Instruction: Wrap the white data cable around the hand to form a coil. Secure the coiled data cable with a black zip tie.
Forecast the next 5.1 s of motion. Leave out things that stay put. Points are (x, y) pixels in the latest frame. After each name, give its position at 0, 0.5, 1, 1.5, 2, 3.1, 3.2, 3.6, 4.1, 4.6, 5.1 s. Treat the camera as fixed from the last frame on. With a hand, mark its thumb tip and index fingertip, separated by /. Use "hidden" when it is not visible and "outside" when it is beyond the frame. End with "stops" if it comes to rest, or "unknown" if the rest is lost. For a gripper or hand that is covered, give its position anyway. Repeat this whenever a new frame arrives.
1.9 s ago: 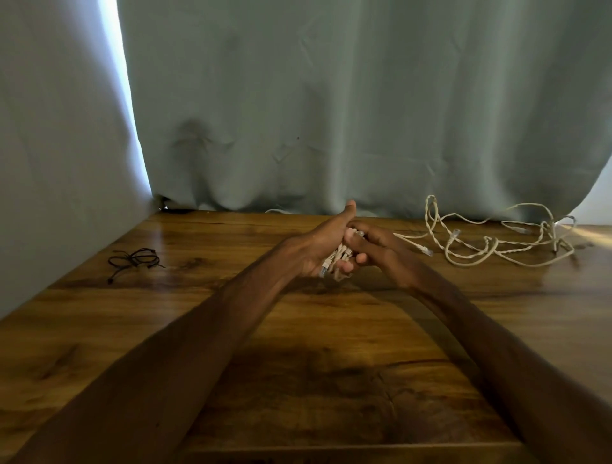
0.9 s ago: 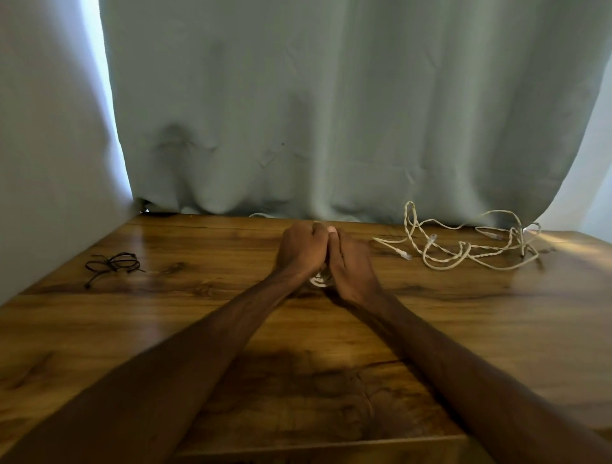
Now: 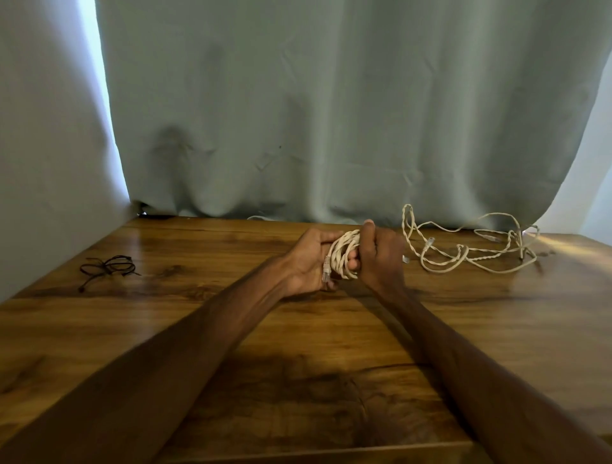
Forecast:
coiled white data cable: (342, 254) (351, 259) (294, 238) (137, 203) (125, 195) (121, 202) (122, 203) (136, 212) (248, 226) (257, 228) (251, 231)
black zip tie: hidden hidden hidden hidden (113, 264) (161, 245) (165, 245) (200, 242) (292, 241) (296, 240) (264, 266)
left hand: (344, 236)/(361, 256) (348, 239)/(349, 257) (278, 217)/(288, 234) (108, 186)/(118, 198) (100, 181)/(104, 197) (95, 189)/(98, 212) (96, 189)/(99, 212) (117, 195)/(113, 211) (232, 204)/(229, 220) (235, 207)/(247, 223) (240, 214)/(248, 232)
right hand: (370, 221)/(363, 252) (370, 218)/(368, 255) (318, 216)/(294, 244) (167, 261)/(159, 256) (116, 256)/(117, 265) (169, 249)/(169, 238) (171, 249)/(167, 242) (199, 244)/(198, 248) (297, 240)/(280, 237) (287, 225)/(279, 228) (251, 248)/(252, 244)

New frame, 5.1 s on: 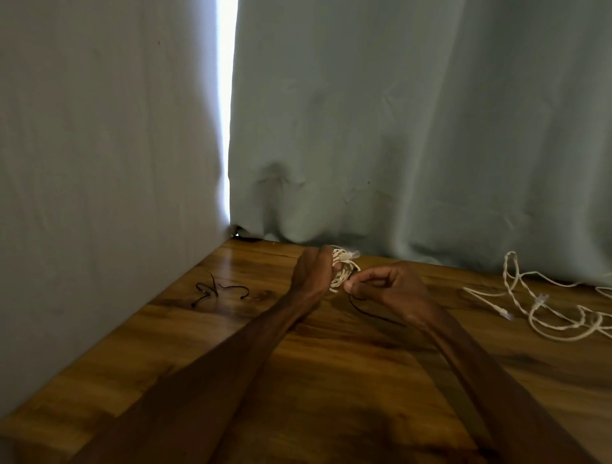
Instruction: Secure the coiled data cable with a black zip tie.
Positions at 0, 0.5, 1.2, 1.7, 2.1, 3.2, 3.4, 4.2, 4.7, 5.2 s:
coiled white data cable: (342, 267) (357, 269) (366, 272) (355, 263) (360, 270) (350, 264) (340, 272) (374, 309) stops
black zip tie: (361, 308) (354, 283) (371, 294) (361, 271) (362, 278) (354, 272) (357, 258) (383, 277) (379, 286) (381, 286)
left hand: (334, 249)/(339, 267) (342, 247)/(347, 266) (353, 256)/(356, 267) (340, 246)/(342, 256) (347, 251)/(347, 262) (340, 246)/(339, 259) (333, 248)/(332, 262) (376, 272)/(369, 291) (372, 271)/(370, 292) (371, 271)/(369, 290)
right hand: (349, 288)/(348, 283) (354, 292)/(354, 292) (355, 284)/(354, 281) (350, 285)/(343, 285) (351, 289)/(348, 285) (346, 282)/(349, 277) (369, 258)/(369, 252) (391, 259)/(384, 261) (383, 279)/(380, 276) (383, 284)/(378, 289)

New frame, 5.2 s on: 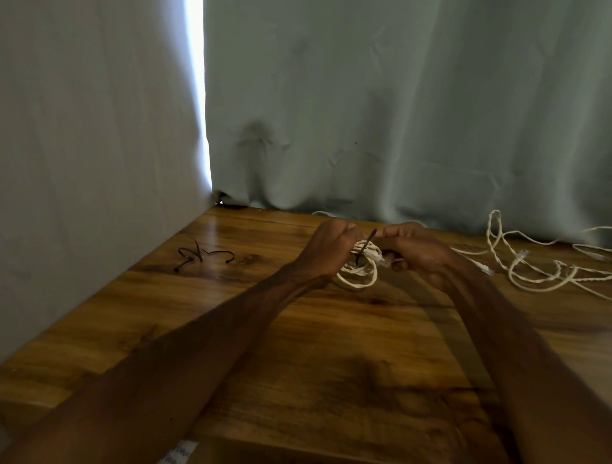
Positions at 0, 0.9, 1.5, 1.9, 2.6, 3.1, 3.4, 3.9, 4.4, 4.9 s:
coiled white data cable: (360, 265) (359, 267) (355, 263) (351, 256) (347, 257) (346, 258) (338, 257) (362, 263) (371, 262) (377, 265)
black zip tie: (366, 245) (361, 249) (357, 237) (352, 248) (343, 230) (352, 215) (341, 244) (363, 227) (376, 226) (380, 236)
left hand: (356, 229)/(354, 248) (356, 229)/(349, 254) (346, 228)/(345, 248) (343, 223)/(339, 244) (334, 226)/(342, 240) (334, 224)/(335, 244) (334, 230)/(334, 248) (356, 226)/(354, 250) (370, 232)/(372, 245) (378, 233)/(372, 243)
right hand: (368, 243)/(363, 248) (370, 245)/(364, 243) (364, 235)/(358, 237) (355, 272)/(353, 223) (342, 242)/(347, 238) (348, 228)/(350, 216) (339, 272)/(337, 264) (371, 212)/(373, 206) (375, 228)/(372, 223) (374, 241)/(367, 243)

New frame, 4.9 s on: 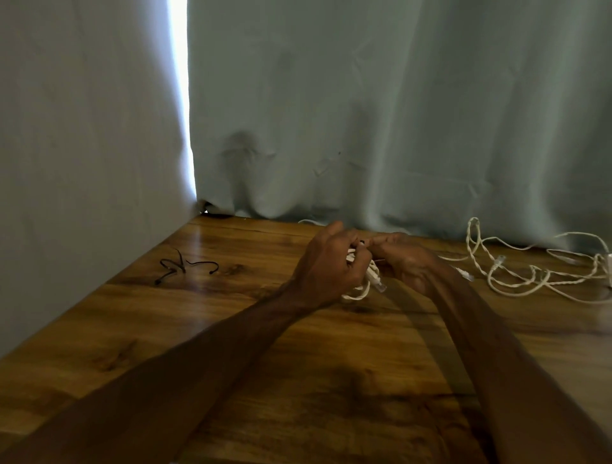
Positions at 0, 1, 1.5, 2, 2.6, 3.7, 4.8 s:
coiled white data cable: (361, 274) (360, 279) (327, 260) (328, 240) (323, 247) (338, 257) (336, 258)
black zip tie: (364, 245) (367, 257) (327, 244) (324, 231) (327, 230) (341, 236) (344, 239)
left hand: (361, 242)/(356, 252) (361, 247)/(364, 261) (324, 227)/(327, 248) (312, 219)/(315, 240) (317, 220)/(322, 228) (334, 228)/(338, 234) (338, 230)/(340, 235)
right hand: (358, 249)/(352, 252) (355, 267)/(347, 268) (333, 238)/(330, 254) (327, 251)/(317, 267) (335, 221)/(338, 223) (351, 227)/(350, 223) (351, 236)/(350, 231)

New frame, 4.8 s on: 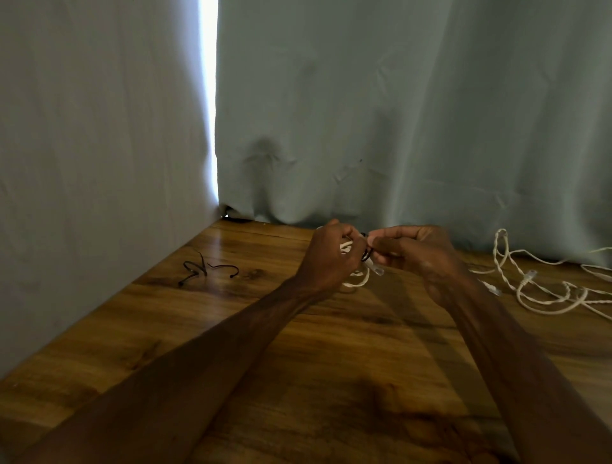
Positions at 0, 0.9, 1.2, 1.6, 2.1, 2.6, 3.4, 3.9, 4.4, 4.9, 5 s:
coiled white data cable: (357, 267) (356, 267) (356, 268) (356, 268) (357, 268) (358, 268) (364, 266) (367, 275) (372, 291) (366, 288) (378, 293)
black zip tie: (366, 248) (365, 248) (367, 249) (367, 249) (367, 249) (369, 251) (377, 253) (378, 258) (375, 264) (363, 262) (375, 266)
left hand: (360, 238)/(361, 243) (360, 237)/(360, 245) (360, 239)/(361, 246) (359, 239)/(361, 247) (360, 237)/(362, 246) (361, 240)/(364, 246) (374, 243)/(369, 249) (374, 248)/(375, 260) (366, 256)/(372, 282) (361, 255)/(360, 274) (367, 258)/(370, 278)

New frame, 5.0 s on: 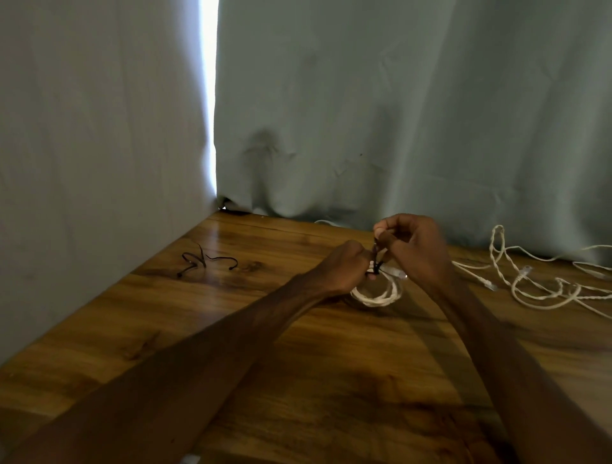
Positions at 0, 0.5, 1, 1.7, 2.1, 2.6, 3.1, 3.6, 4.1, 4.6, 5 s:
coiled white data cable: (377, 286) (385, 292) (379, 287) (399, 282) (397, 291) (394, 289) (388, 281) (381, 279) (384, 283) (386, 288) (386, 289)
black zip tie: (375, 259) (382, 262) (373, 255) (402, 247) (391, 253) (392, 251) (389, 243) (382, 243) (388, 249) (391, 255) (391, 257)
left hand: (367, 251)/(370, 271) (369, 269)/(373, 281) (365, 253)/(370, 275) (407, 262)/(398, 285) (404, 274)/(400, 292) (395, 271)/(396, 287) (391, 262)/(390, 281) (384, 259)/(382, 270) (389, 265)/(385, 270) (392, 270)/(384, 277) (392, 271)/(387, 277)
right hand: (382, 233)/(377, 232) (390, 241)/(383, 241) (378, 228)/(373, 226) (412, 233)/(404, 233) (393, 227)/(390, 228) (400, 229)/(395, 229) (401, 221)/(397, 220) (401, 227)/(394, 232) (404, 249)/(395, 234) (405, 251)/(393, 241) (400, 256)/(394, 245)

